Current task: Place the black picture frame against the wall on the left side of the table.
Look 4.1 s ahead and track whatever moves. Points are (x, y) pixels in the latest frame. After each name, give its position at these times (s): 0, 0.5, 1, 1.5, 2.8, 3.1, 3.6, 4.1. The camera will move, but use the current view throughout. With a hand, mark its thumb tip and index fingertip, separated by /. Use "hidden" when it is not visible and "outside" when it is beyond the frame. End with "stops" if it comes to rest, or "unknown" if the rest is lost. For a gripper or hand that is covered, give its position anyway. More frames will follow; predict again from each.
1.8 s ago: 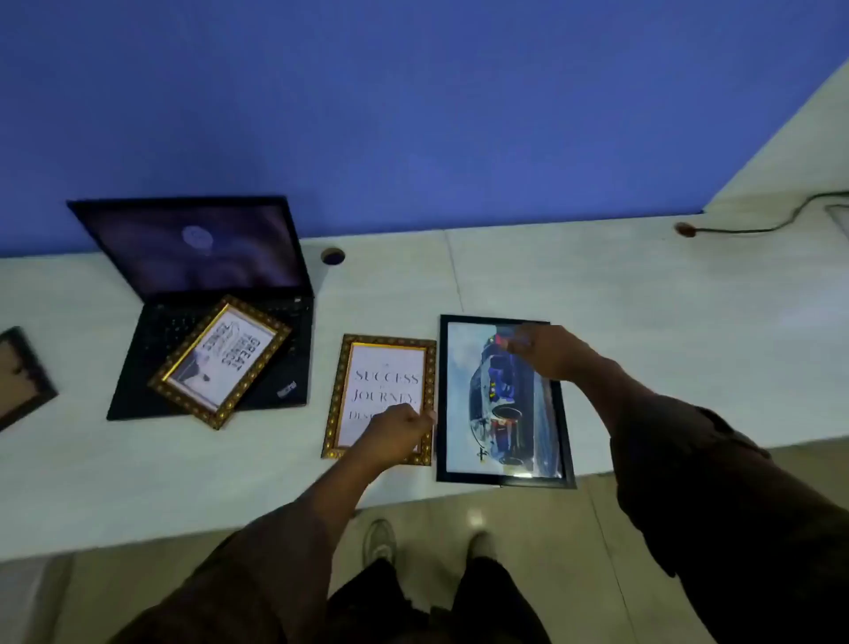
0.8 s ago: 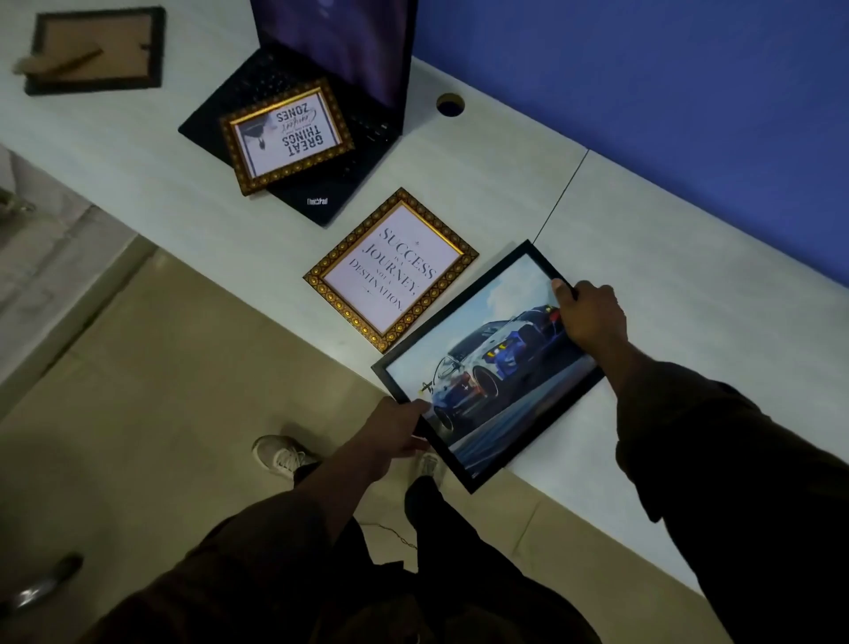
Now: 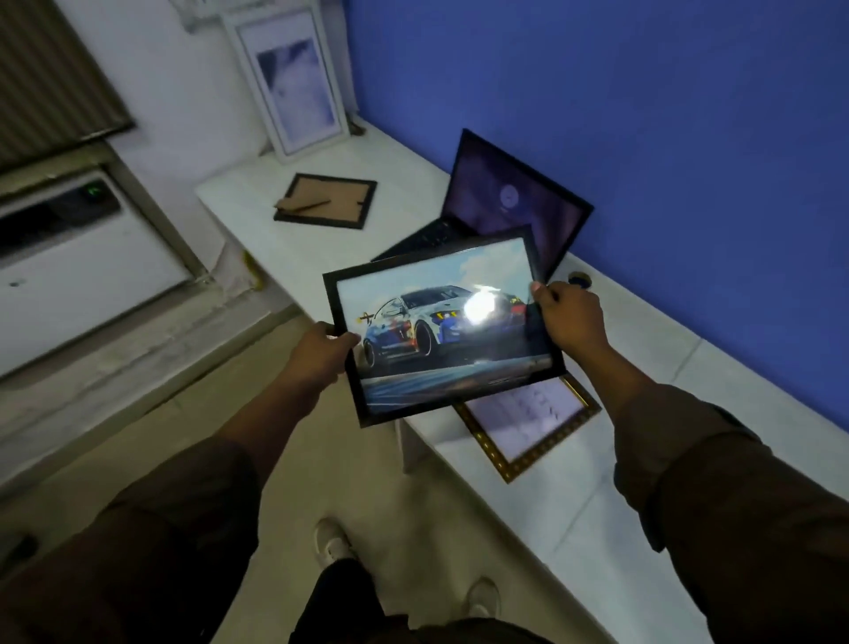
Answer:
black frame with car picture: (444, 325) (292, 193) (302, 87) (341, 54) (418, 97) (421, 102) (422, 107) (409, 97)
left hand: (357, 333)/(349, 336) (214, 186)/(215, 180) (234, 83)/(236, 75) (292, 53)/(293, 39) (388, 104)/(399, 96) (391, 109)/(399, 103) (374, 120)/(372, 115) (287, 125)/(290, 126)
right hand: (538, 283)/(545, 314) (403, 187)/(411, 218) (394, 100)/(402, 120) (402, 72)/(427, 84) (448, 128)/(467, 136) (445, 142)/(470, 145) (424, 151)/(448, 158) (358, 118)/(383, 120)

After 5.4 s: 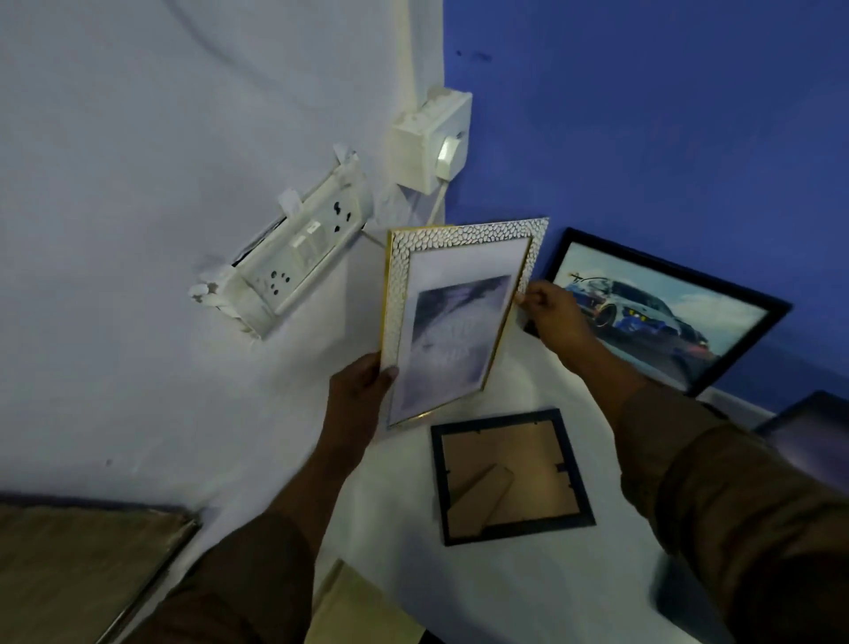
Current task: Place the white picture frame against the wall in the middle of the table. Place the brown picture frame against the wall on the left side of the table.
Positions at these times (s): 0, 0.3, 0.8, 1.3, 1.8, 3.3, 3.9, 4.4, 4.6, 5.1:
white patterned 'Small Steps' frame: (454, 321) (539, 390) outside outside outside outside outside outside stops
left hand: (393, 370)/(399, 361) (463, 390)/(468, 395) (768, 509)/(793, 509) outside outside outside outside outside outside outside
right hand: (519, 298)/(517, 301) (681, 312)/(647, 320) outside outside unknown

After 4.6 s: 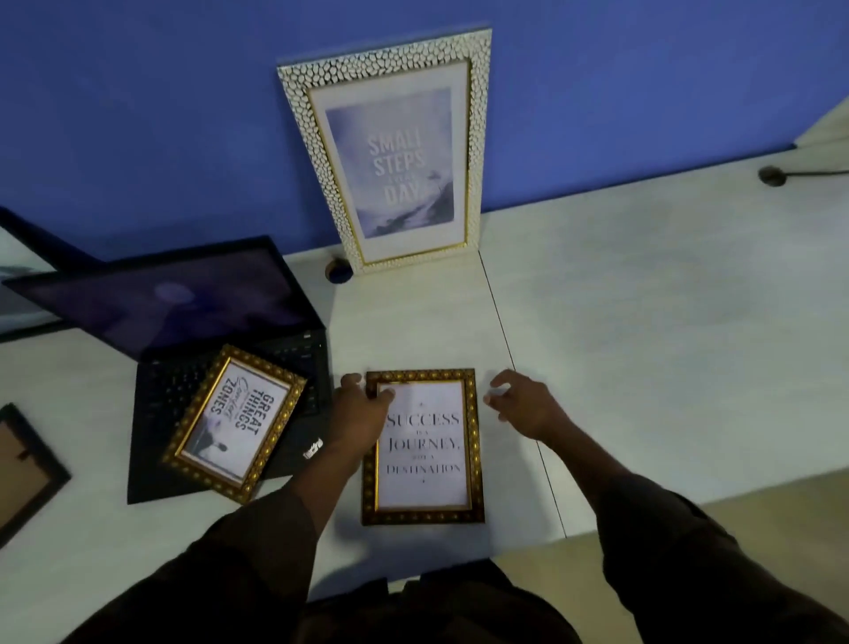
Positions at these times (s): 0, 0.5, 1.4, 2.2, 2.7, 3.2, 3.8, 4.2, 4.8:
brown-gold 'Success is a Journey' frame: (423, 445) (425, 448) (130, 499) outside outside outside outside outside outside
dark brown 'Stay Focused' frame: (24, 471) (24, 471) (24, 471) (24, 471) (24, 471) (24, 471) (24, 471) (24, 471) (11, 490)
left hand: (392, 389)/(362, 378) (377, 433)/(377, 436) outside/(11, 567) outside outside outside outside outside outside
right hand: (484, 397)/(492, 396) (466, 427)/(474, 432) (122, 484)/(139, 482) outside outside outside outside outside outside/(13, 442)

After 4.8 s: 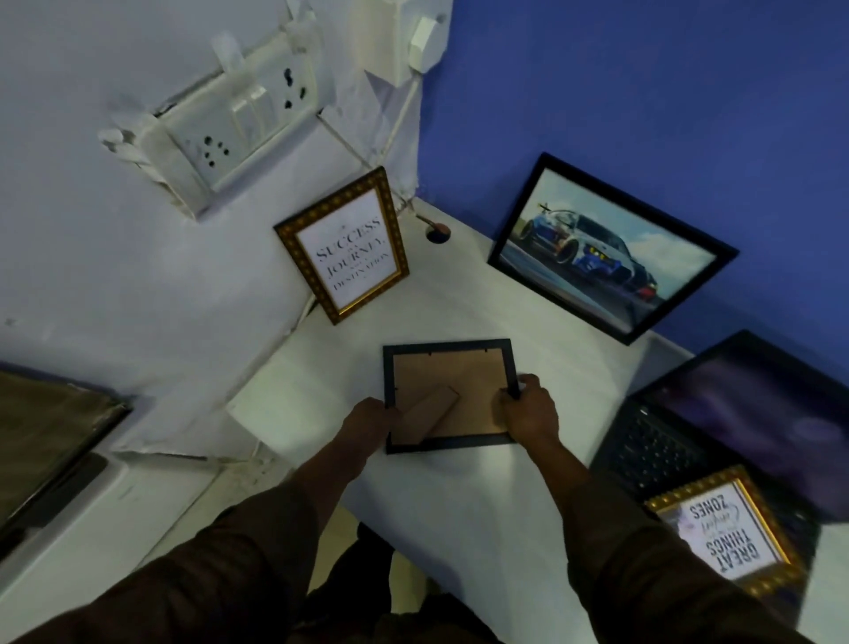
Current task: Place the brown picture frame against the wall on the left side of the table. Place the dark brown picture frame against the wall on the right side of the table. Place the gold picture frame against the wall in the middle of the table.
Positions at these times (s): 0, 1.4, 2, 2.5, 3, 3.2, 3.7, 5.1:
dark brown 'Stay Focused' frame: (451, 394) (547, 482) outside outside outside outside outside outside
left hand: (404, 418)/(394, 429) (521, 591)/(528, 550) outside outside outside outside outside (691, 590)/(686, 582)
right hand: (502, 397)/(518, 384) (689, 571)/(674, 549) outside outside outside outside outside outside/(820, 643)

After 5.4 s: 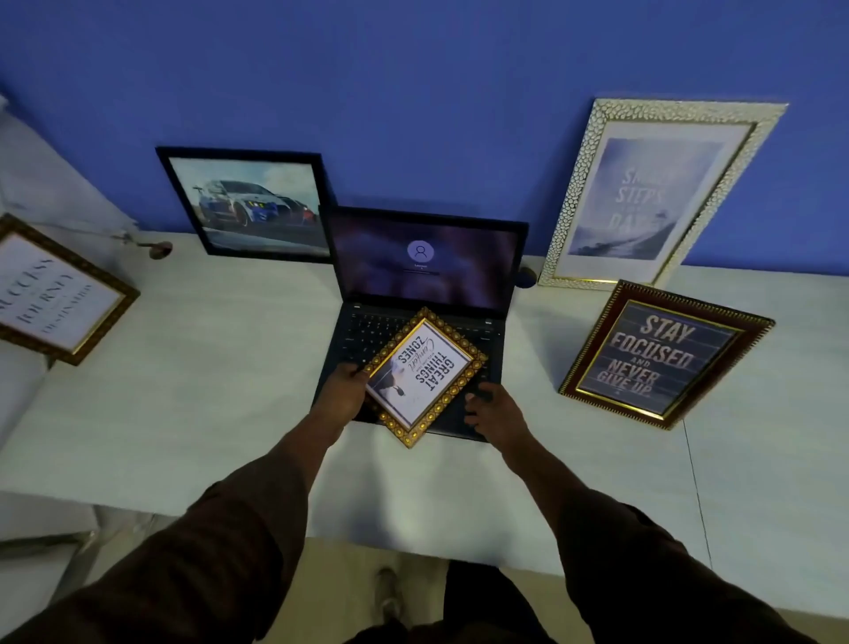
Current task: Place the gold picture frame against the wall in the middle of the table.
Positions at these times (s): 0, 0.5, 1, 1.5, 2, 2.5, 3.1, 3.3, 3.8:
gold 'Great Things' frame: (419, 376) (421, 385) (362, 451) (235, 467) (152, 454) (148, 397) (175, 336) (183, 320) (198, 323)
left hand: (368, 372)/(372, 380) (396, 372)/(393, 388) (309, 398)/(315, 413) (123, 482)/(163, 479) outside/(95, 482) outside/(93, 399) (76, 335)/(135, 329) (101, 312)/(140, 312) (128, 321)/(149, 315)
right hand: (465, 399)/(474, 391) (444, 392)/(446, 377) (374, 399)/(363, 405) (279, 404)/(273, 427) (193, 395)/(177, 422) (189, 330)/(174, 351) (204, 280)/(200, 309) (202, 261)/(185, 278) (219, 266)/(202, 279)

